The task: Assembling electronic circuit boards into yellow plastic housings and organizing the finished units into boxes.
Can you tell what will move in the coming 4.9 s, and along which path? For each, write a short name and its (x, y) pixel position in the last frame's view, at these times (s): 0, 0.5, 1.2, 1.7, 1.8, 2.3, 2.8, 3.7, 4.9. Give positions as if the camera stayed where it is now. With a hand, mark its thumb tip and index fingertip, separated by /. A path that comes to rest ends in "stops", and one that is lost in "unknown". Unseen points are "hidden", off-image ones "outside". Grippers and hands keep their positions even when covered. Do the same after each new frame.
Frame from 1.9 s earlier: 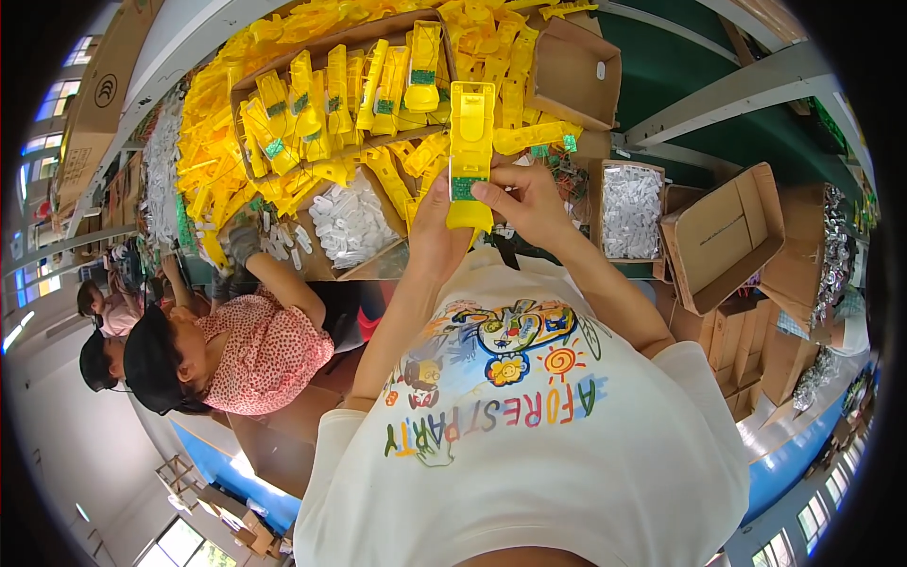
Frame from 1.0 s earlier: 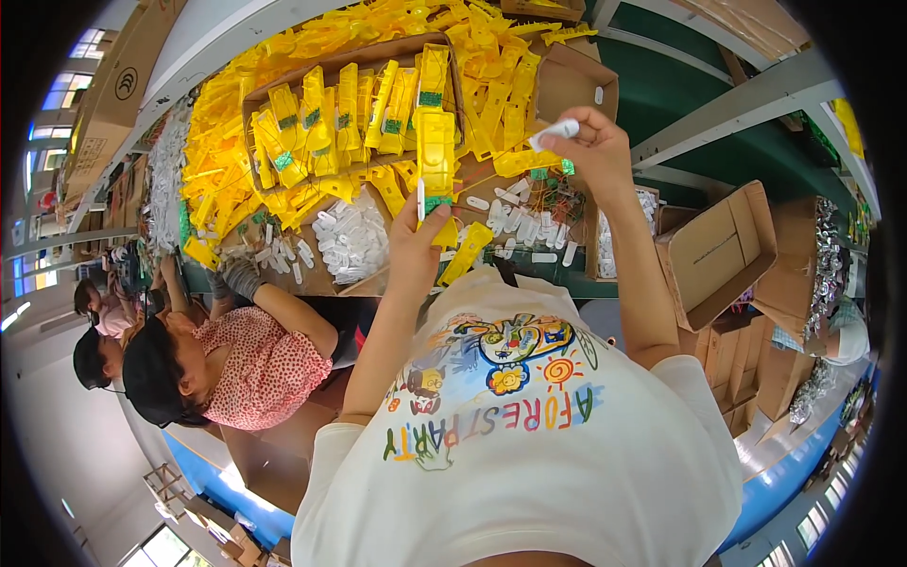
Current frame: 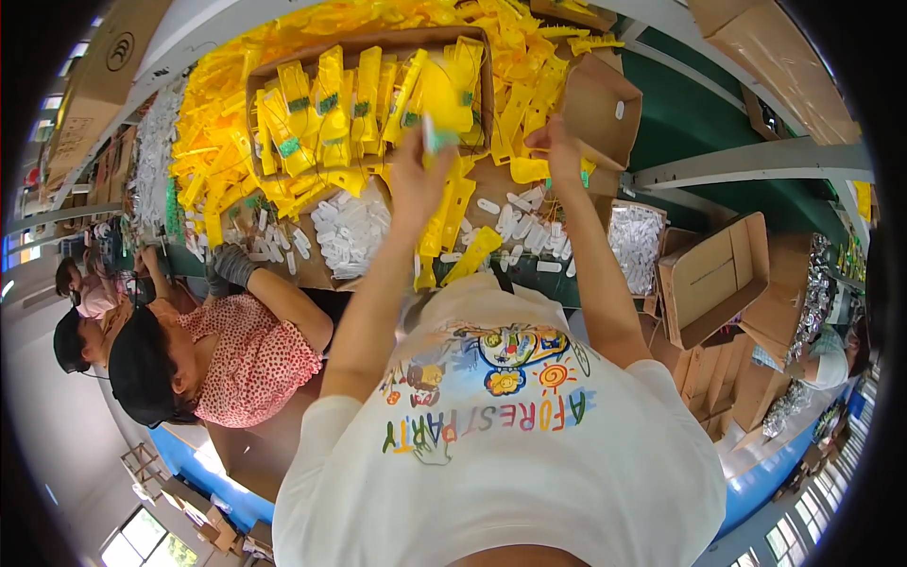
yellow plastic housing: (441, 106) (420, 100) stops
yellow plastic housing: (456, 211) (454, 206) (462, 210) (482, 218) (485, 219) (482, 212) (453, 217) (460, 181) (476, 156)
green circuit board with wires: (445, 139) (410, 124) stops
green circuit board with wires: hidden hidden hidden hidden hidden hidden hidden (538, 164) (513, 189)
small white oval plastic piece: hidden hidden (512, 223) (495, 231) (498, 225) (485, 224) (434, 234) (454, 216) (458, 203)
left hand: (454, 146)/(437, 129) (450, 217)/(438, 193) (470, 216)/(477, 210) (470, 208)/(494, 216) (468, 208)/(495, 218) (459, 206)/(481, 218) (429, 210)/(467, 210) (487, 215)/(473, 198) (497, 194)/(479, 163)
right hand: (557, 117)/(526, 144) (493, 208)/(498, 203) (511, 225)/(513, 222) (497, 226)/(506, 231) (498, 220)/(508, 230) (492, 216)/(495, 230) (544, 170)/(555, 171) (550, 167)/(548, 164) (518, 217)/(486, 173)

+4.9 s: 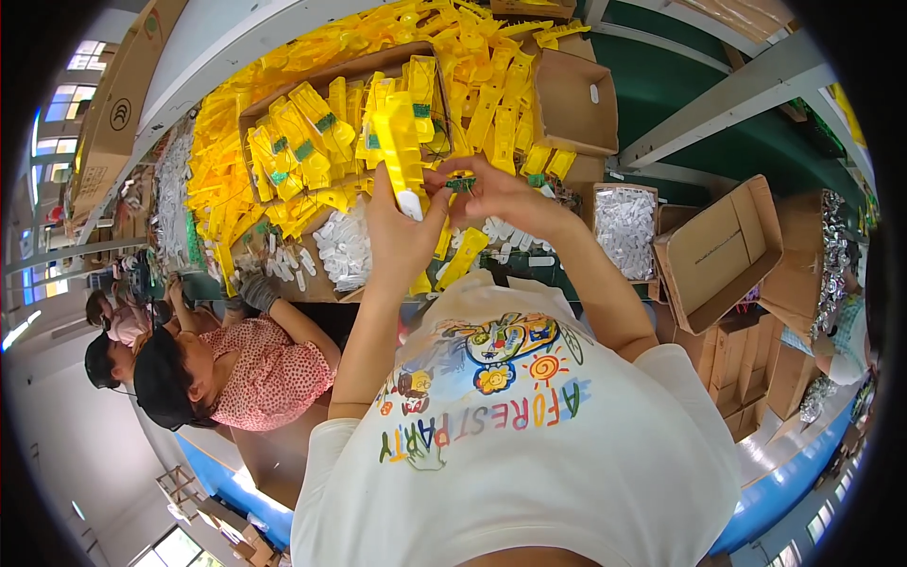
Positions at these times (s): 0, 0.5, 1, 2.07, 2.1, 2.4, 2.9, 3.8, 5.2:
yellow plastic housing: (400, 159) (377, 162) (415, 181) (441, 178) (441, 178) (436, 182) (435, 179) (444, 187) (440, 174)
green circuit board with wires: (459, 184) (458, 203) (448, 200) (443, 221) (443, 221) (440, 221) (440, 216) hidden (447, 198)
small white oval plastic piece: (410, 206) (388, 208) (401, 202) (424, 208) (424, 208) (422, 211) (423, 207) hidden (421, 197)
left hand: (447, 192)/(423, 165) (439, 205)/(415, 178) (385, 189)/(423, 172) (418, 206)/(432, 177) (417, 205)/(431, 177) (414, 204)/(430, 179) (415, 203)/(423, 179) (440, 212)/(438, 187) (415, 199)/(449, 175)
right hand: (463, 209)/(436, 174) (466, 210)/(494, 216) (460, 202)/(474, 225) (452, 225)/(479, 236) (452, 223)/(479, 234) (449, 224)/(474, 238) (449, 216)/(466, 233) (454, 222)/(458, 221) (460, 199)/(456, 203)

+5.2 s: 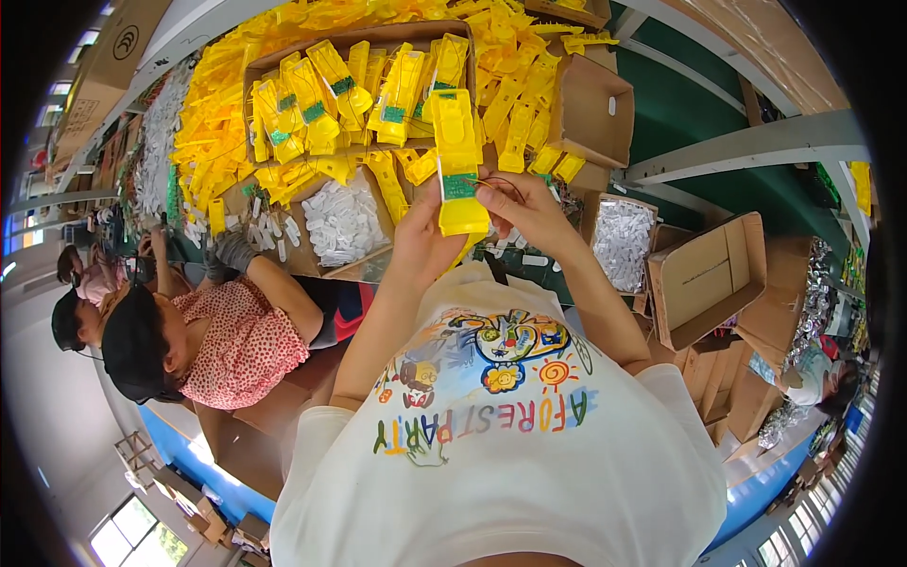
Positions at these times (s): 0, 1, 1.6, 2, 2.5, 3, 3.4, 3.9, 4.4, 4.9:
yellow plastic housing: (458, 160) (436, 148) (455, 159) (496, 182) (493, 204) (366, 82) stops
yellow plastic housing: hidden hidden hidden hidden (440, 195) (440, 195) (440, 195) (446, 190) (471, 215) (422, 188)
green circuit board with wires: (459, 186) (444, 189) hidden hidden hidden (364, 92) stops
small white oval plastic piece: (441, 181) (424, 189) (440, 200) (474, 215) (466, 238) hidden hidden hidden hidden hidden
small white oval plastic piece: hidden (548, 138) (534, 150) (518, 157) hidden hidden hidden hidden hidden hidden
small white oval plastic piece: hidden hidden hidden hidden hidden hidden hidden hidden (507, 156) (503, 187)
left hand: (434, 182)/(473, 163) (455, 198)/(451, 167) (465, 196)/(459, 178) (498, 214)/(488, 191) (485, 237)/(481, 218) (409, 148)/(384, 117) (448, 262)/(449, 251) (449, 212)/(440, 193) (476, 218)/(467, 184) (431, 184)/(444, 171)
right hand: (480, 189)/(472, 192) (570, 134)/(526, 117) (540, 141)/(527, 142) (526, 135)/(519, 135) (493, 146)/(498, 189) (520, 188)/(522, 185) (499, 219)/(491, 208) (514, 197)/(519, 192) (514, 163)/(507, 162) (499, 186)/(498, 186)

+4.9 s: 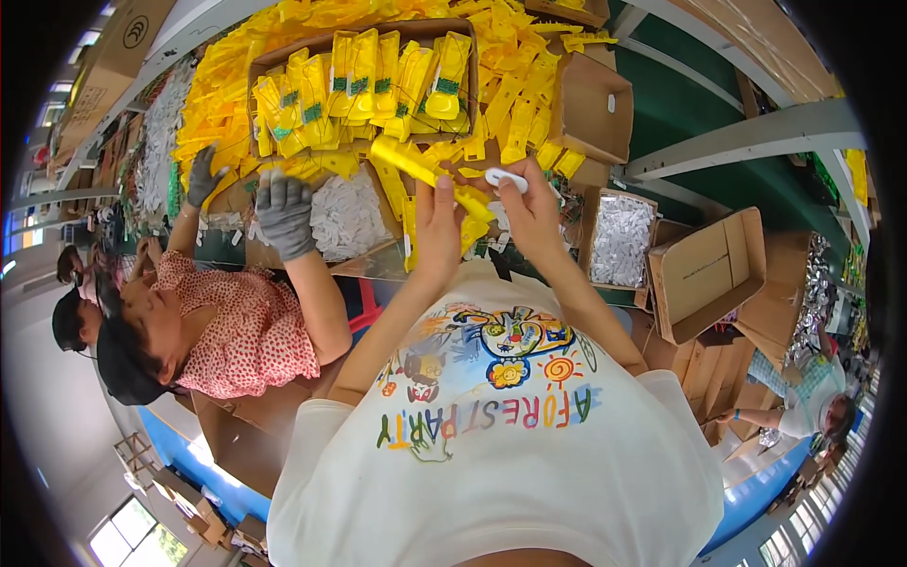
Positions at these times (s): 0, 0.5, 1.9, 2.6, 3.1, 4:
yellow plastic housing: (429, 176) (521, 216) (494, 136) (418, 124) (453, 155) (475, 155)
green circuit board with wires: hidden hidden (519, 167) (484, 164) (488, 164) (463, 198)
small white oval plastic piece: (506, 180) (522, 224) (483, 172) (426, 168) (436, 171) (453, 185)
left hand: (435, 177)/(447, 166) (502, 209)/(527, 213) (515, 183)/(497, 154) (482, 173)/(455, 142) (434, 154)/(460, 148) (446, 175)/(460, 149)
right hand: (502, 179)/(500, 179) (524, 233)/(527, 242) (532, 173)/(530, 159) (491, 177)/(505, 187) (505, 171)/(513, 186) (485, 200)/(498, 211)

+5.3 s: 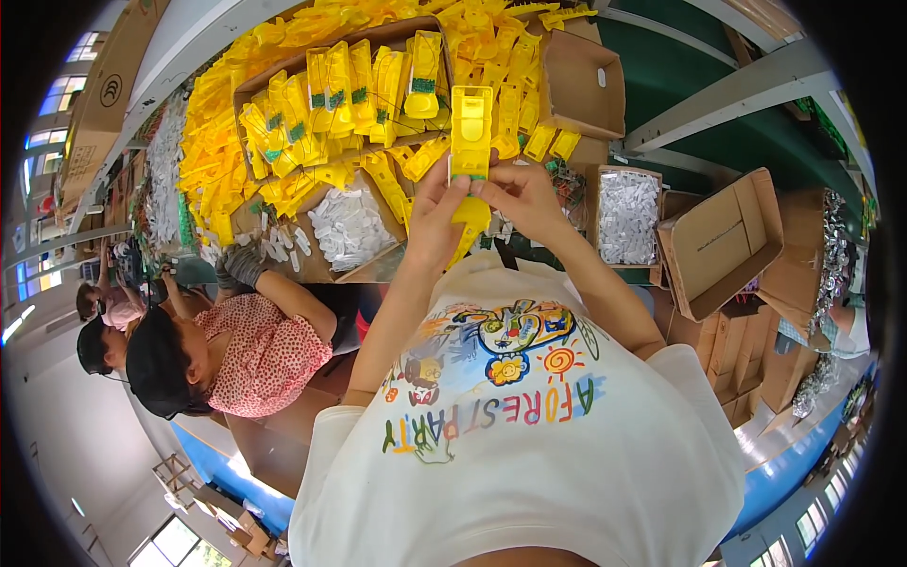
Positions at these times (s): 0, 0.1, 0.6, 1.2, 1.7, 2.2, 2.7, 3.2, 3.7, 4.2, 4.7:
yellow plastic housing: (471, 153) (473, 153) (424, 161) (472, 176) (382, 67) (368, 47) stops
yellow plastic housing: hidden hidden (465, 157) (465, 157) (465, 157) (479, 158) (466, 219) (470, 213) (461, 206) (475, 205) (503, 245)
green circuit board with wires: (469, 183) (470, 181) (430, 191) (410, 138) (395, 101) (365, 51) stops
small white oval plastic piece: hidden hidden (413, 184) (465, 219) hidden hidden hidden hidden hidden hidden hidden
small white oval plastic piece: hidden hidden (551, 166) (463, 136) hidden hidden hidden hidden hidden hidden hidden
small white oval plastic piece: hidden hidden hidden hidden hidden hidden (490, 215) (491, 207) (491, 200) (489, 220) (491, 251)
left hand: (460, 172)/(469, 145) (437, 165)/(477, 148) (409, 179)/(439, 169) (475, 217)/(457, 184) (418, 95)/(383, 73) (476, 205)/(478, 199) (457, 207)/(505, 213) (491, 218)/(491, 182) (478, 200)/(476, 179) (470, 196)/(493, 188) (478, 225)/(501, 228)
right hand: (476, 189)/(474, 186) (479, 188)/(476, 188) (531, 152)/(503, 134) (488, 101)/(512, 130) (502, 110)/(495, 121) (518, 190)/(524, 169) (521, 211)/(515, 178) (493, 206)/(496, 193) (493, 210)/(496, 192) (492, 215)/(500, 217) (539, 199)/(533, 208)

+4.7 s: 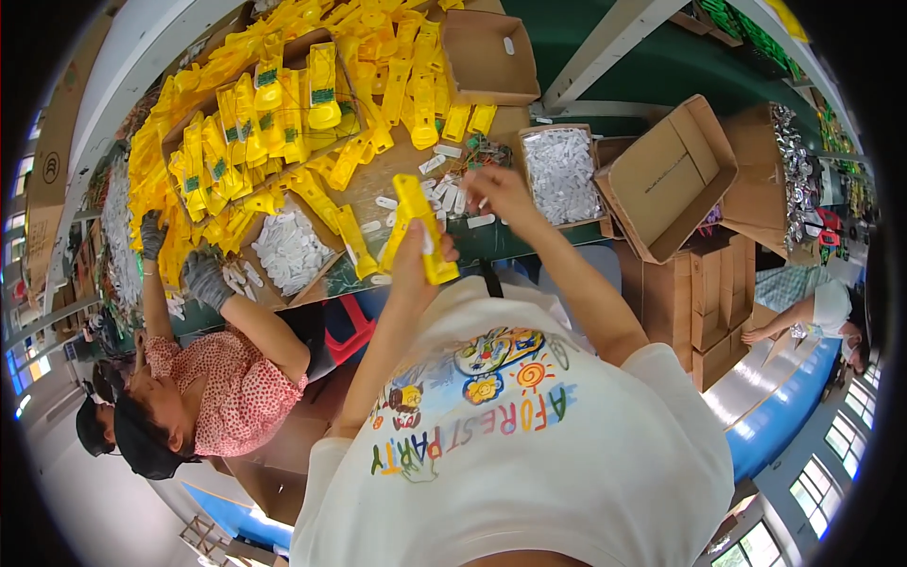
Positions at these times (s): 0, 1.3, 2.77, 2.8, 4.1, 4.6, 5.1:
yellow plastic housing: (422, 228) (408, 106) (486, 165) (491, 160) (476, 140) (485, 123) (487, 127)
green circuit board with wires: hidden (500, 141) (516, 101) (514, 101) (510, 118) (488, 132) (511, 113)
small white oval plastic piece: (427, 241) (386, 159) (466, 201) (469, 199) (447, 193) stops
left hand: (408, 218)/(433, 216) (429, 152)/(410, 139) (505, 191)/(479, 177) (507, 186)/(480, 171) (468, 174)/(460, 173) (473, 167)/(469, 166) (475, 164)/(462, 159)
right hand: (468, 179)/(465, 190) (505, 163)/(502, 139) (526, 106)/(509, 118) (524, 106)/(507, 118) (517, 125)/(500, 136) (493, 141)/(486, 149) (518, 124)/(509, 133)

